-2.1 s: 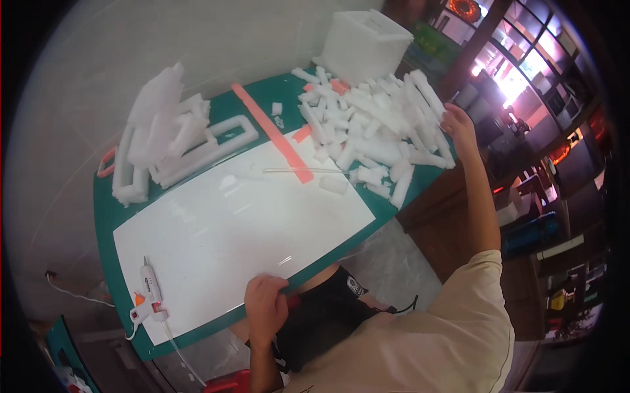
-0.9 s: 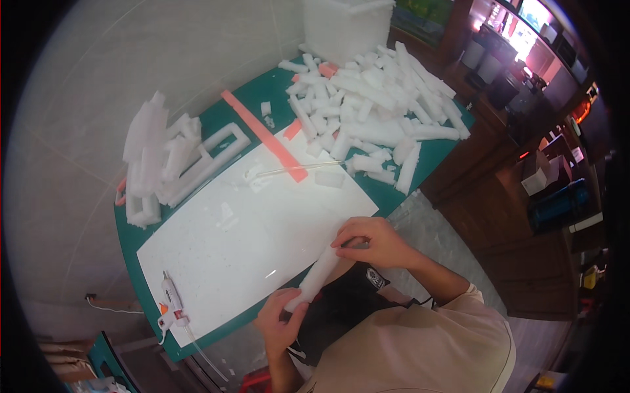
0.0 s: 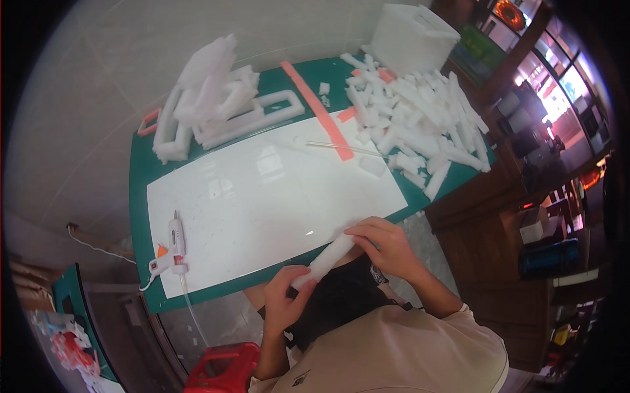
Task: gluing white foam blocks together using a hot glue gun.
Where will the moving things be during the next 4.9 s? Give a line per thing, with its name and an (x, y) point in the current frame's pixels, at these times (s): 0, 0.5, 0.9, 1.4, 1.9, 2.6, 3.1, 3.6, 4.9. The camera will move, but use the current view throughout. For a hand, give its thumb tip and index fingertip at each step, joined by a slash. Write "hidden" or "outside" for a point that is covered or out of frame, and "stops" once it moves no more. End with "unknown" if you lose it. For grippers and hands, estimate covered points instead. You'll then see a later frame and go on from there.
long white foam strip: (324, 261) (310, 260) (275, 245) (262, 228) (274, 235) (291, 222) (313, 220) (331, 232) (290, 211)
long white foam strip: (472, 115) (472, 115) (472, 115) (467, 112) (476, 99) (312, 207) (330, 213) (355, 221) (318, 216)
left hand: (313, 283)/(305, 271) (298, 284)/(290, 273) (270, 275)/(260, 266) (266, 259)/(247, 242) (269, 264)/(252, 251) (322, 259)/(294, 238) (336, 260)/(315, 237) (361, 268)/(343, 246) (316, 263)/(283, 236)
right hand: (358, 239)/(351, 232) (341, 235)/(330, 230) (406, 177)/(402, 166) (471, 128)/(480, 121) (486, 123)/(493, 120) (336, 243)/(321, 237) (359, 241)/(345, 241) (374, 251)/(364, 251) (318, 254)/(305, 242)

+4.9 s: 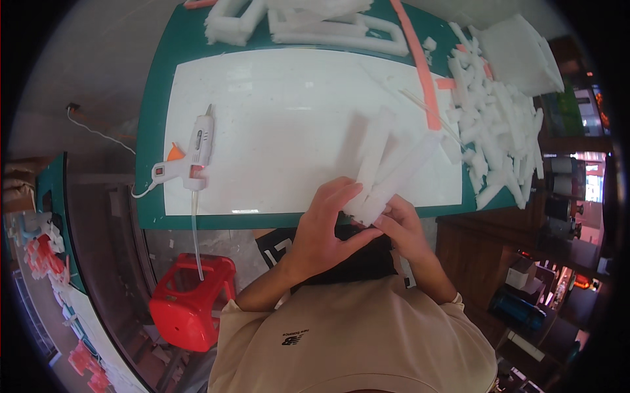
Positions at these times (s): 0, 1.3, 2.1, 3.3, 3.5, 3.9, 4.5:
long white foam strip: (370, 160) (389, 196) (385, 189) (392, 187) (392, 177) (351, 156) (348, 161)
long white foam strip: (396, 179) (404, 201) (398, 213) (404, 214) (405, 202) (424, 168) (410, 167)
left hand: (370, 227)/(356, 187) (365, 229)/(358, 191) (364, 235)/(357, 191) (359, 234)/(360, 205) (359, 223)/(360, 198) (308, 184)/(308, 162) (319, 182)/(314, 152)
right hand: (374, 218)/(363, 198) (394, 226)/(400, 184) (393, 226)/(390, 162) (397, 218)/(404, 157) (408, 209)/(418, 151) (419, 168)/(427, 145) (409, 170)/(431, 138)

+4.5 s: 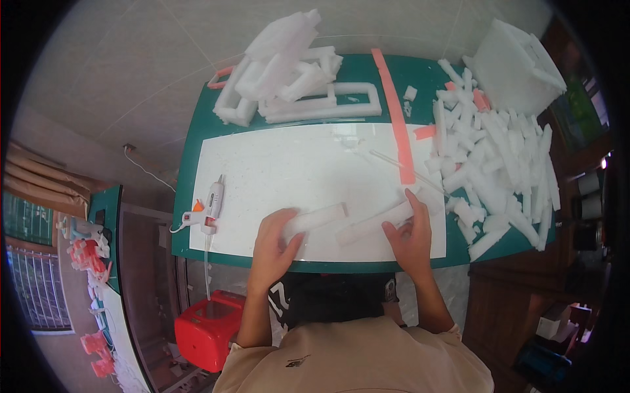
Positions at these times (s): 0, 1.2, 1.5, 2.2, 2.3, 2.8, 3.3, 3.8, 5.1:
long white foam strip: (376, 223) (358, 262) (358, 262) (324, 273) (321, 273) (301, 279) (312, 278) (322, 237) (319, 232)
left hand: (298, 236)/(292, 212) (288, 242)/(291, 220) (291, 245)/(294, 230) (310, 276)/(309, 264) (308, 274)/(309, 263) (289, 290)/(289, 274) (298, 290)/(300, 269) (304, 251)/(313, 234) (289, 243)/(288, 231)
right hand: (385, 226)/(407, 192) (393, 204)/(396, 177) (383, 157)/(382, 147) (382, 153)/(384, 148) (381, 154)/(383, 149) (378, 156)/(380, 153) (381, 146)/(381, 143) (385, 152)/(385, 142) (462, 207)/(463, 195)

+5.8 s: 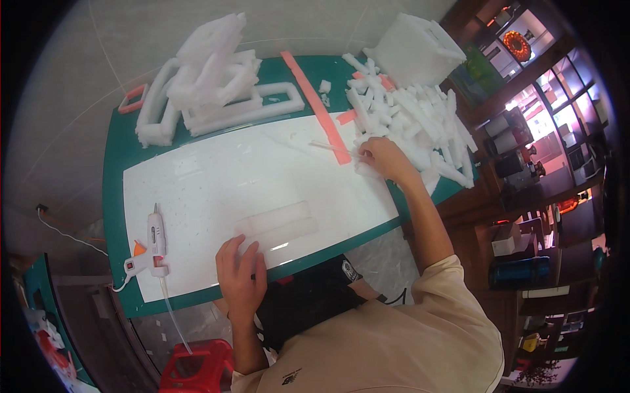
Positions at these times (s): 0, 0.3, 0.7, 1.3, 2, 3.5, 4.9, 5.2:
clear glue stick: (346, 150) (350, 110) (358, 67) (303, 90) (310, 100) stops
white foam offcut: hidden hidden hidden hidden hidden (382, 126) (379, 163) (409, 144)
left hand: (257, 257)/(254, 245) (259, 258)/(256, 246) (259, 258)/(255, 246) (254, 258)/(249, 247) (253, 258)/(249, 247) (250, 257)/(247, 247) (244, 260)/(240, 247) (242, 257)/(237, 245)
right hand: (366, 159)/(365, 157) (367, 129)/(368, 126) (362, 59)/(360, 58) (312, 91)/(310, 85) (293, 91)/(294, 81) (381, 136)/(379, 125) (389, 167)/(388, 161) (421, 149)/(423, 136)

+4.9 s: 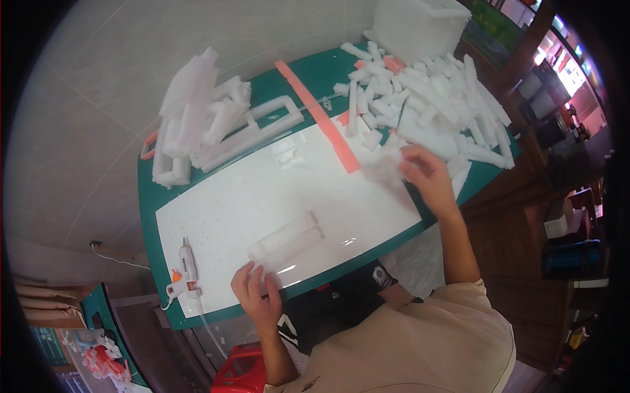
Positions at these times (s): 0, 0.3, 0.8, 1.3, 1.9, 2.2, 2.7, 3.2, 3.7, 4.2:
small white foam block: hidden hidden hidden (415, 97) (403, 118) (398, 258) (368, 298) (393, 300) (400, 300) (401, 300)
white foam offcut: (388, 165) (423, 135) hidden hidden hidden hidden hidden hidden hidden hidden
left hand: (266, 278)/(259, 269) (264, 276)/(257, 267) (269, 274)/(261, 265) (271, 275)/(265, 266) (267, 288)/(261, 282) (270, 320)/(262, 316) (309, 337)/(298, 322) (318, 316)/(311, 301) (336, 304)/(331, 292) (322, 319)/(317, 307)
right hand: (400, 168)/(399, 161) (437, 137)/(437, 122) (388, 114)/(381, 97) (416, 100)/(406, 90) (406, 118)/(394, 116) (374, 269)/(367, 261) (357, 318)/(347, 297) (380, 315)/(378, 307) (390, 311)/(381, 307) (387, 312)/(383, 309)

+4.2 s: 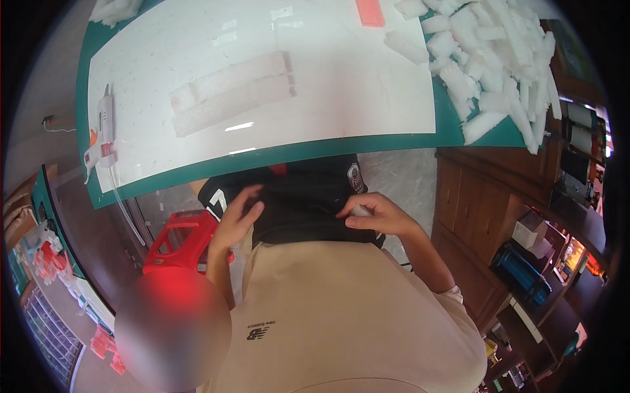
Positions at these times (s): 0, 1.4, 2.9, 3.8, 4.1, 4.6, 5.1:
small white foam block: (360, 211) (338, 195) (141, 141) (127, 133) stops
small white foam block: hidden hidden (441, 28) (338, 72) (311, 37) outside (239, 3)
white hot glue gun: (106, 127) (106, 127) (106, 127) (108, 134) (68, 126) (146, 29) (168, 50)
left hand: (261, 206)/(259, 188) (321, 209)/(318, 173) (144, 157)/(119, 137) (96, 167)/(91, 140) (75, 150)/(73, 131) (128, 48)/(134, 22) (147, 70)/(148, 54)
right hand: (343, 224)/(338, 217) (330, 221)/(314, 162) (445, 50)/(467, 19) (344, 94)/(340, 57) (312, 58)/(307, 21) outside (249, 17)/outside

